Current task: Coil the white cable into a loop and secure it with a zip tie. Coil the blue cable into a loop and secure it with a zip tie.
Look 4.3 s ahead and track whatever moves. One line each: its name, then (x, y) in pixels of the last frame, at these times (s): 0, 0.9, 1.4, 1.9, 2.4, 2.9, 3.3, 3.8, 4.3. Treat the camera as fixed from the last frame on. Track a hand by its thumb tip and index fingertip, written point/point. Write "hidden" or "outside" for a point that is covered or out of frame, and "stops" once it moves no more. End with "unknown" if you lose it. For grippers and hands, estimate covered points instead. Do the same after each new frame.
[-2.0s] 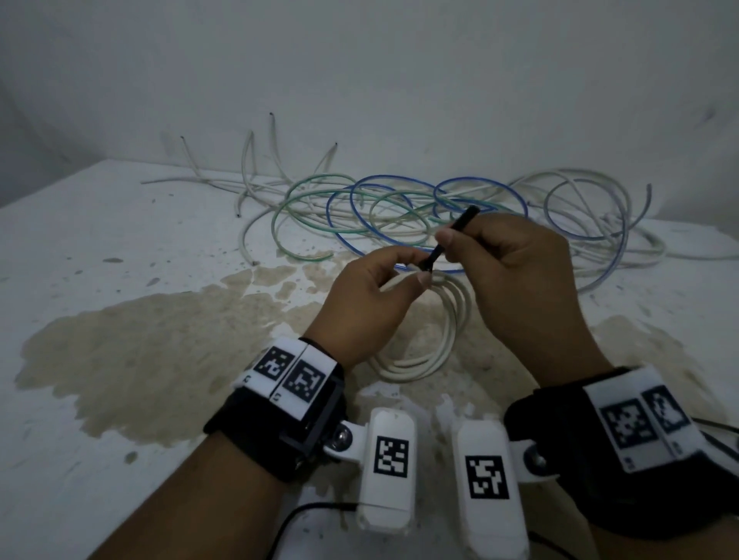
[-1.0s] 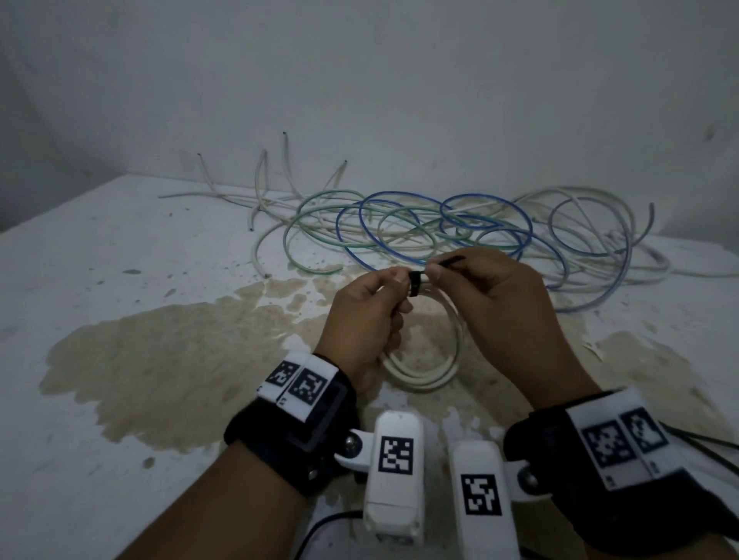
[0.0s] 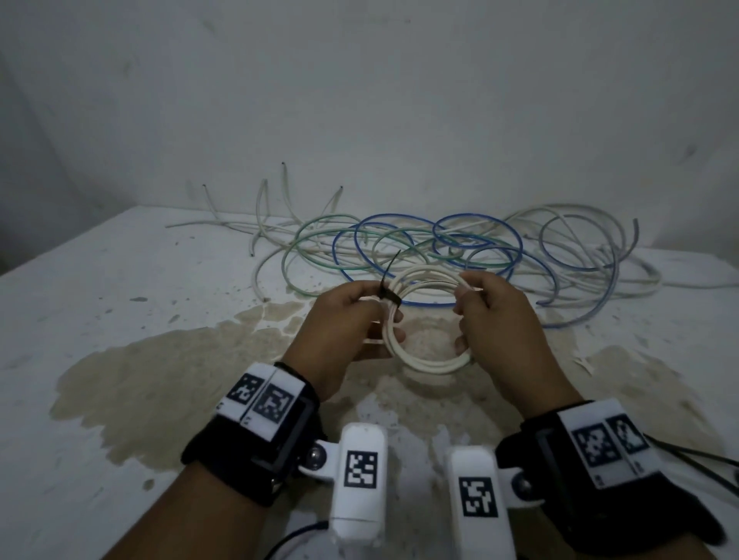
coiled white cable: (430, 320) (372, 283) (193, 251) (123, 241) (131, 236) (126, 236) (119, 234) stops
black zip tie: (387, 283) (326, 282) (133, 257) (85, 227) stops
blue cable: (404, 242) (404, 242) (404, 242) (404, 242) (404, 242) (404, 242) (404, 242) (404, 242) (381, 268)
left hand: (384, 301)/(401, 298) (318, 293)/(343, 272) (172, 266)/(174, 267) (104, 241)/(105, 251) (127, 244)/(110, 244) (121, 249)/(106, 257) (106, 213)/(56, 201) (368, 274)/(362, 275) (346, 211)/(359, 218)
right hand: (463, 281)/(449, 276) (402, 279)/(395, 297) (228, 237)/(224, 254) (238, 255)/(239, 256) (246, 257)/(238, 265) (247, 255)/(239, 263) (261, 244)/(255, 259) (432, 283)/(428, 274) (398, 263)/(405, 276)

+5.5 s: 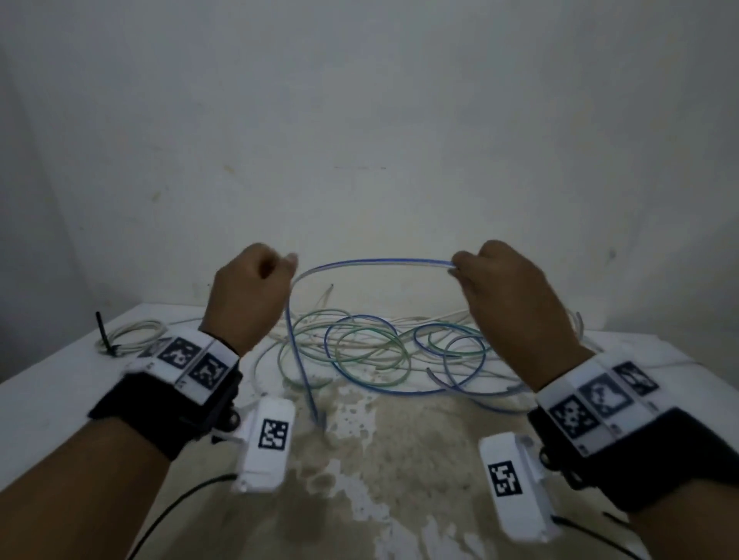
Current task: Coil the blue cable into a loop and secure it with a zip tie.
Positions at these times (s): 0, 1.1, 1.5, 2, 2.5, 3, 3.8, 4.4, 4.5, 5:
blue cable: (369, 262) (336, 271) (345, 253) (345, 260) (361, 288) (400, 329) (404, 321) (459, 274) (466, 276) (484, 258)
left hand: (292, 248)/(282, 277) (244, 249)/(263, 260) (252, 259)/(266, 264) (270, 276)/(281, 276) (341, 294)/(346, 290) (388, 327)/(396, 319) (407, 349)/(406, 347) (419, 364)/(421, 361) (415, 364)/(420, 356) (383, 312)/(382, 320)
right hand: (457, 274)/(467, 284) (397, 402)/(381, 371) (420, 377)/(396, 326) (386, 375)/(390, 375) (390, 318)/(374, 332) (400, 308)/(380, 313) (409, 289)/(382, 301) (484, 235)/(461, 242) (495, 233)/(475, 243) (537, 208)/(511, 230)

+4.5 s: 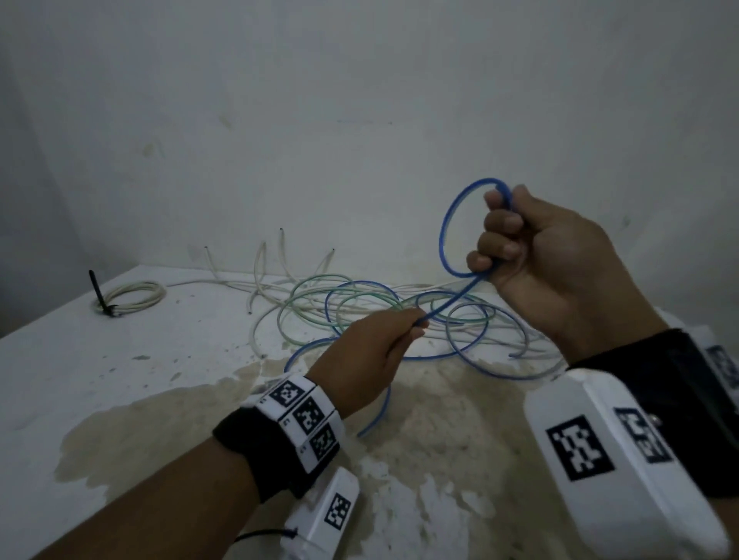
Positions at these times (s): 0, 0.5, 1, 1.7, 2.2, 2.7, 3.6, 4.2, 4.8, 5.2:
blue cable: (473, 240) (501, 218) (384, 268) (385, 298) (375, 307) (381, 306) (380, 298) (294, 238) (348, 298) (352, 306)
left hand: (420, 326)/(424, 319) (388, 273)/(386, 281) (343, 230)/(351, 233) (348, 250)/(373, 253) (376, 260)/(387, 266) (380, 257)/(387, 261) (357, 235)/(360, 262) (255, 213)/(255, 213) (314, 232)/(314, 239) (324, 242)/(329, 252)
right hand: (513, 186)/(492, 195) (564, 155)/(535, 178) (425, 246)/(395, 264) (389, 257)/(376, 276) (389, 267)/(397, 286) (415, 247)/(389, 269) (404, 275)/(404, 247) (429, 357)/(422, 335) (348, 343)/(374, 360) (356, 343)/(371, 363)

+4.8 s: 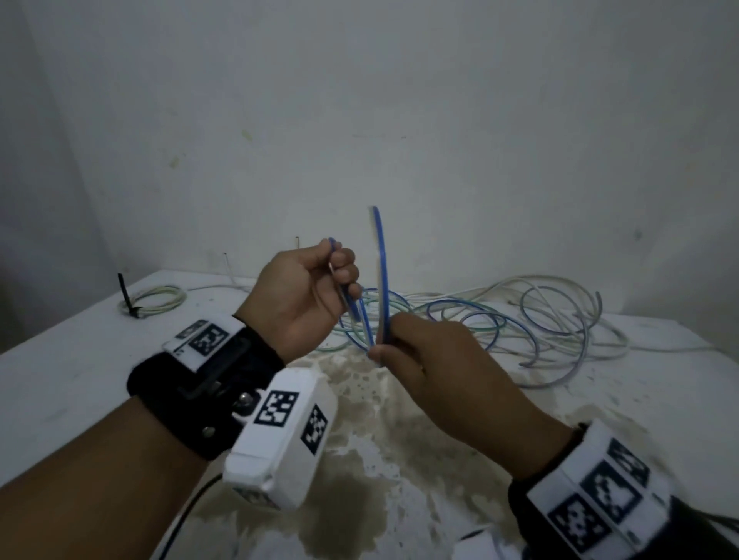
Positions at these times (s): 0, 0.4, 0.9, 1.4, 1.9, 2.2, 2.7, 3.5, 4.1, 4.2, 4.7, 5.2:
blue cable: (365, 303) (369, 310) (374, 296) (386, 328) (390, 351) (395, 340) (425, 383) (516, 433) (491, 436) (486, 434) (479, 432) (476, 431)
black zip tie: hidden hidden hidden hidden hidden hidden hidden hidden hidden hidden (656, 463) (655, 428)
left hand: (334, 240)/(334, 246) (343, 249)/(348, 259) (381, 289)/(388, 288) (388, 307)/(402, 329) (392, 299)/(391, 333) (377, 286)/(379, 316) (414, 303)/(421, 352) (512, 357)/(522, 371) (471, 381)/(481, 393) (464, 380)/(478, 387) (449, 383)/(469, 382) (448, 383)/(465, 379)
right hand: (365, 344)/(389, 361) (372, 345)/(385, 365) (367, 316)/(372, 333) (395, 274)/(414, 311) (402, 284)/(429, 308) (427, 299)/(404, 287) (429, 328)/(406, 330) (532, 361)/(528, 377) (675, 482)/(683, 492) (682, 521)/(707, 521) (677, 481)/(692, 487) (687, 435)/(672, 439)

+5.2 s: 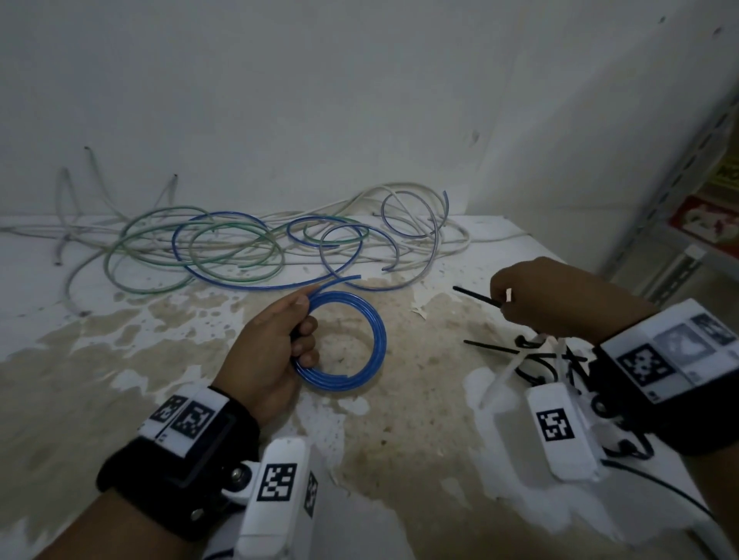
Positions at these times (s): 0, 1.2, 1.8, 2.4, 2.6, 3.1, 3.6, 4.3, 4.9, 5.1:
blue cable: (337, 339) (333, 341) (333, 342) (316, 319) (298, 309) (279, 307) (273, 316) (272, 328) (290, 330) (291, 330)
black zip tie: (485, 299) (466, 295) (470, 281) (366, 265) (320, 317) (280, 267) (273, 290) (265, 285) (288, 273) (287, 274)
left hand: (303, 297)/(322, 289) (300, 298)/(319, 290) (300, 299)/(318, 292) (269, 285)/(289, 273) (248, 272)/(275, 265) (275, 274)/(277, 287) (256, 269)/(276, 264) (255, 272)/(261, 257) (281, 277)/(300, 277) (279, 277)/(298, 277)
right hand: (506, 299)/(497, 305) (479, 298)/(485, 295) (479, 279)/(483, 282) (383, 264)/(386, 288) (336, 310)/(338, 343) (292, 258)/(289, 287) (282, 262)/(264, 289) (288, 266)/(276, 241) (305, 253)/(292, 248) (300, 256)/(288, 241)

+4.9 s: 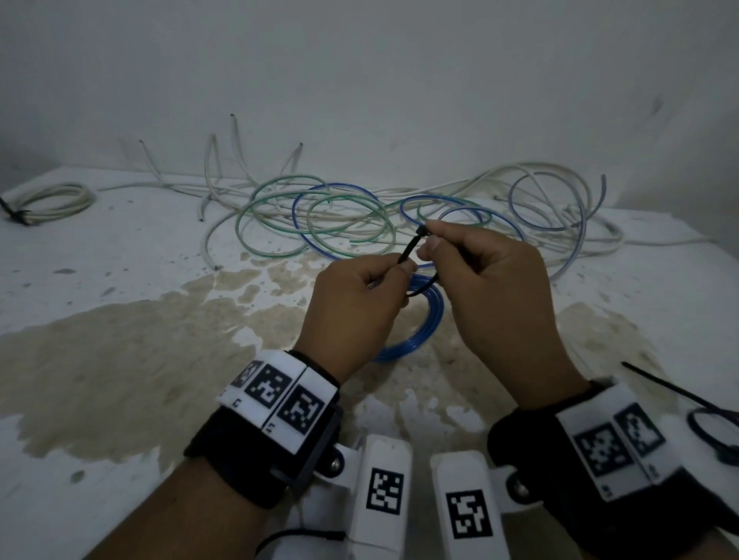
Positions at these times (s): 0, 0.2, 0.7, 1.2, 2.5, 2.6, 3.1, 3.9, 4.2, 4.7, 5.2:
blue cable: (406, 320) (407, 321) (405, 323) (408, 321) (410, 322) (410, 321) (413, 323) (418, 326) (414, 331) (420, 326) (428, 331)
black zip tie: (413, 256) (413, 257) (408, 265) (413, 254) (418, 261) (423, 262) (422, 267) (440, 262) (437, 270) (441, 256) (437, 267)
left hand: (405, 259)/(425, 262) (403, 259)/(423, 261) (401, 264)/(416, 298) (411, 261)/(425, 287) (413, 266)/(432, 275) (414, 263)/(434, 263) (419, 264)/(442, 279) (423, 275)/(443, 286) (421, 272)/(438, 285) (407, 255)/(432, 266) (416, 262)/(429, 278)
right hand: (437, 235)/(422, 228) (431, 239)/(419, 219) (424, 257)/(409, 247) (432, 244)/(424, 224) (427, 249)/(413, 241) (436, 240)/(426, 230) (427, 250)/(426, 249) (427, 263)/(432, 287) (433, 252)/(426, 272) (438, 245)/(425, 256) (440, 251)/(432, 257)

